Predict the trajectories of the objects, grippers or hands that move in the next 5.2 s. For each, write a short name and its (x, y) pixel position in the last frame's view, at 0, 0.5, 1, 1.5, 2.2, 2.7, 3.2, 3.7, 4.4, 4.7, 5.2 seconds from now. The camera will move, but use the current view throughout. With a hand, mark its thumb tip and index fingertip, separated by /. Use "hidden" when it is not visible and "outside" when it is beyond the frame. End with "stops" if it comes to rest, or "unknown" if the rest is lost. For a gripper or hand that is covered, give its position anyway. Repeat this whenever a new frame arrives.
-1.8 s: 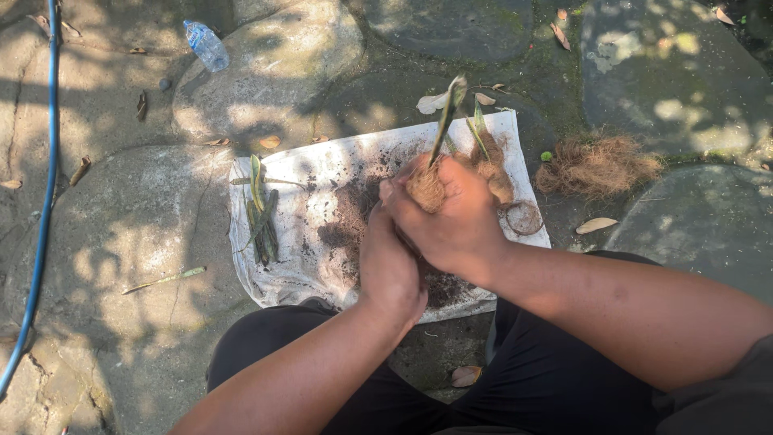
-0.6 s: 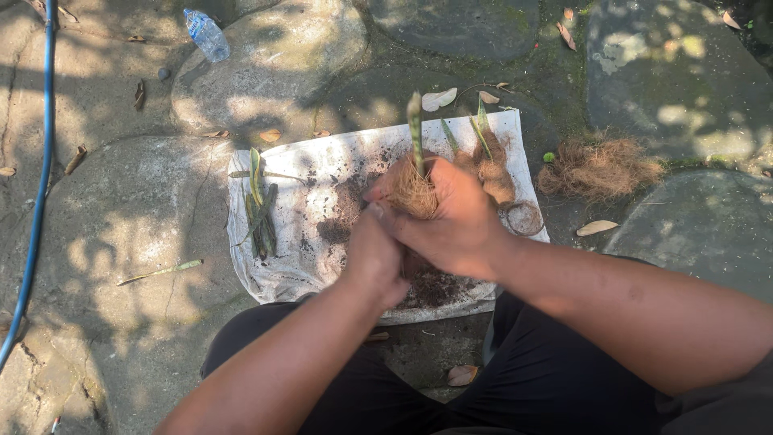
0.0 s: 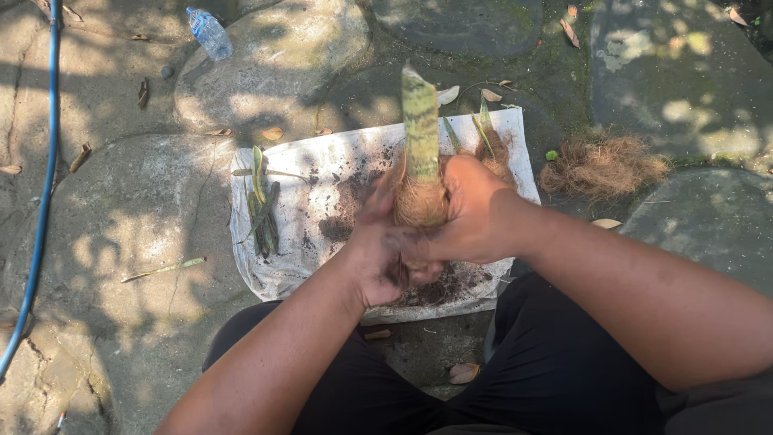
snake plant cutting with coir-wrapped root ball: (420, 202) (419, 214) (419, 188) (423, 169) (415, 176) (415, 188) (419, 186) (426, 174) (428, 189) (430, 170) (426, 178)
left hand: (406, 176)/(443, 180) (395, 191)/(426, 200) (399, 181)/(432, 165) (388, 171)/(424, 170) (384, 180)/(415, 173) (389, 185)/(422, 181) (390, 188)/(430, 191) (380, 192)/(417, 189) (398, 171)/(445, 183) (397, 191)/(419, 176) (396, 186)/(436, 190)
right hand: (391, 243)/(383, 207) (396, 254)/(391, 219) (391, 225)/(387, 198) (384, 205)/(391, 183) (376, 209)/(382, 179) (394, 233)/(388, 201) (390, 233)/(390, 199) (387, 219)/(389, 191) (408, 236)/(404, 187) (393, 209)/(394, 182) (391, 227)/(390, 192)

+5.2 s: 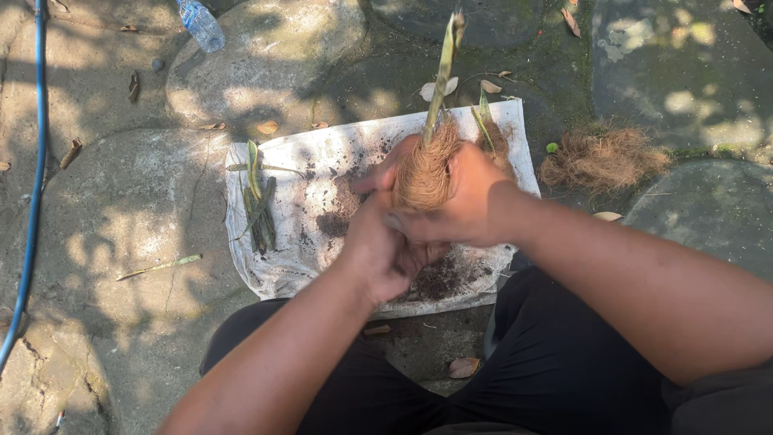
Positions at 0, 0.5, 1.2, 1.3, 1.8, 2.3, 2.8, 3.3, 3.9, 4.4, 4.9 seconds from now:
snake plant cutting with coir-wrapped root ball: (426, 173) (434, 173) (439, 106) (443, 121) (493, 195) (510, 207) stops
clump of dark fibrous soil: hidden hidden hidden hidden hidden hidden (442, 189) (449, 128) (441, 111) (435, 120) (429, 129)
left hand: (394, 180)/(436, 184) (423, 162)/(459, 189) (295, 106)/(338, 104) (275, 99)/(321, 94) (254, 82)/(318, 80) (277, 69)/(336, 74) (298, 71)/(345, 73) (355, 84)/(381, 92) (390, 99)/(411, 109) (401, 120)/(396, 90) (426, 145)/(400, 100)
right hand: (391, 223)/(389, 188) (415, 234)/(396, 184) (438, 80)/(439, 80) (436, 105)/(444, 99) (478, 200)/(511, 191) (424, 191)/(438, 165) (435, 178)/(454, 165) (448, 141)/(451, 109) (466, 68)/(442, 79) (463, 122)/(444, 98) (471, 134)/(464, 93)

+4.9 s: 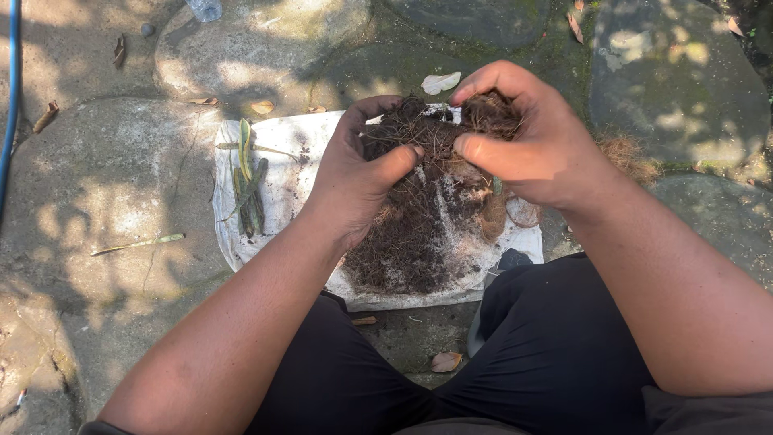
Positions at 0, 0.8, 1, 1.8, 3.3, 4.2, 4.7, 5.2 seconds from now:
clump of dark fibrous soil: (423, 135) (375, 135) (400, 123) (399, 127) (389, 163) (438, 137) (414, 161) (391, 175)
left hand: (419, 150)/(397, 104) (401, 149)/(383, 98) (406, 141)/(392, 93) (391, 144)/(379, 89) (366, 139)/(398, 97) (345, 150)/(397, 113) (357, 113)/(413, 125) (304, 123)/(401, 100)
right hand: (462, 143)/(458, 104) (519, 65)/(520, 55) (489, 104)/(491, 70) (494, 92)/(455, 84) (410, 234)/(377, 200) (456, 132)/(453, 92) (431, 150)/(427, 115) (384, 197)/(402, 157)

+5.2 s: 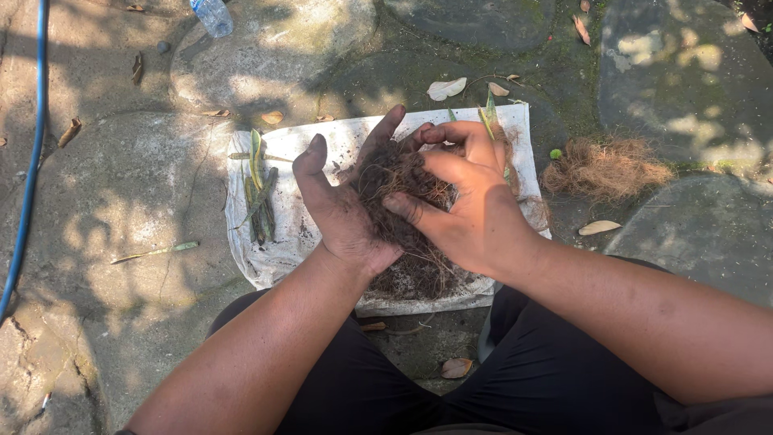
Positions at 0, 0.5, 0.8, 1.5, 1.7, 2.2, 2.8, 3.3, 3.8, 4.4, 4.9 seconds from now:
clump of dark fibrous soil: (396, 185) (393, 195) (393, 207) (404, 204) (395, 198) (407, 207) (398, 196) (396, 191) (401, 203) (397, 214) (392, 208)
left hand: (309, 138)/(404, 111) (285, 133)/(409, 106) (292, 140)/(420, 103) (376, 152)/(452, 129) (332, 135)/(430, 119) (371, 167)/(445, 129) (342, 149)/(431, 121) (353, 149)/(419, 133) (386, 168)/(436, 142) (365, 162)/(430, 161) (375, 154)/(420, 153)
right hand: (390, 206)/(407, 166) (433, 155)/(448, 105) (427, 172)/(386, 178) (414, 182)/(395, 184) (434, 150)/(390, 163) (394, 194)/(387, 190) (398, 207)/(384, 211) (406, 191)/(384, 193) (406, 186)/(397, 184) (408, 193)/(392, 167) (398, 190)/(379, 168)

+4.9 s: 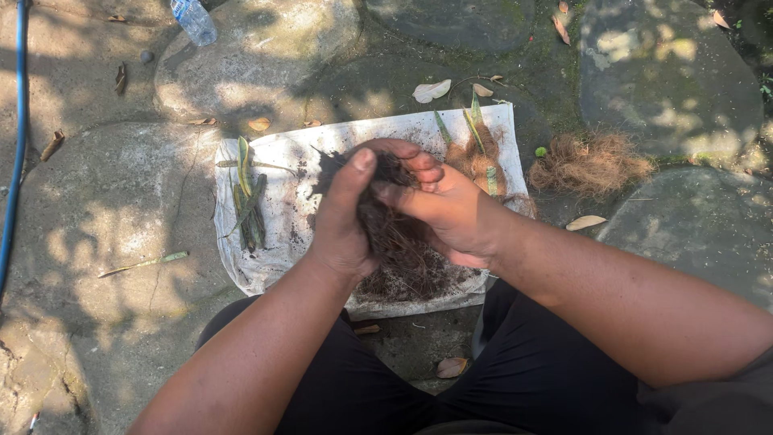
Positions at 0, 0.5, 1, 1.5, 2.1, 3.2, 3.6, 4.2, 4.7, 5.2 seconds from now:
clump of dark fibrous soil: (383, 208) (376, 203) (379, 205) (349, 180) (365, 180) (384, 166) (393, 171) (391, 168) stops
left hand: (364, 154)/(409, 152) (368, 168)/(405, 159) (354, 191)/(414, 154) (281, 137)/(366, 124) (294, 130)/(373, 117) (334, 131)/(357, 98) (360, 132)/(399, 106) (365, 125)/(385, 97) (387, 139)/(395, 108) (361, 129)/(397, 105)
right hand: (389, 189)/(370, 168) (387, 197)/(368, 152) (385, 222)/(370, 197) (378, 236)/(367, 169) (388, 207)/(386, 192) (404, 174)/(405, 130) (409, 180)/(405, 139) (415, 170)/(408, 137) (417, 167)/(411, 133) (422, 162)/(411, 127)

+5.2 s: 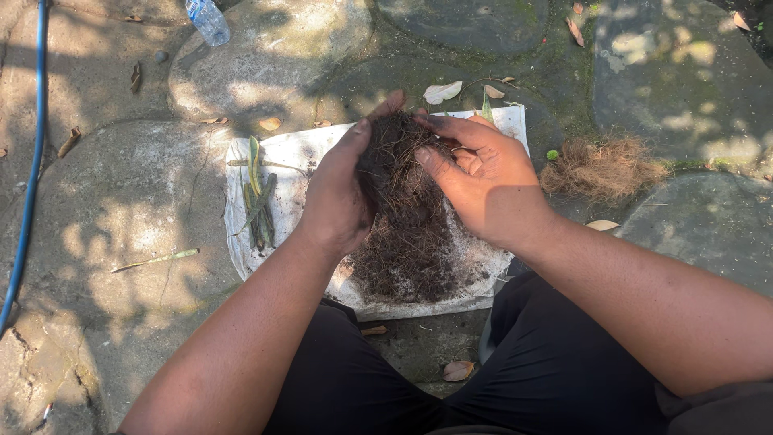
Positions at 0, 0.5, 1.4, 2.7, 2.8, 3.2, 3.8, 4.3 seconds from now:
clump of dark fibrous soil: (394, 160) (393, 163) (392, 177) (363, 164) (369, 166) (366, 169) (388, 184) (378, 183)
left hand: (364, 124)/(401, 101) (358, 124)/(399, 97) (372, 133)/(392, 94) (346, 123)/(365, 112) (354, 127)/(373, 118) (338, 132)/(372, 118) (329, 145)/(417, 125) (327, 146)/(401, 131)
right hand: (425, 158)/(415, 123) (427, 157)/(415, 122) (417, 171)/(409, 138) (398, 200)/(409, 189) (404, 200)/(413, 189) (404, 194)/(418, 161) (396, 178)/(381, 164) (393, 195)/(365, 195)

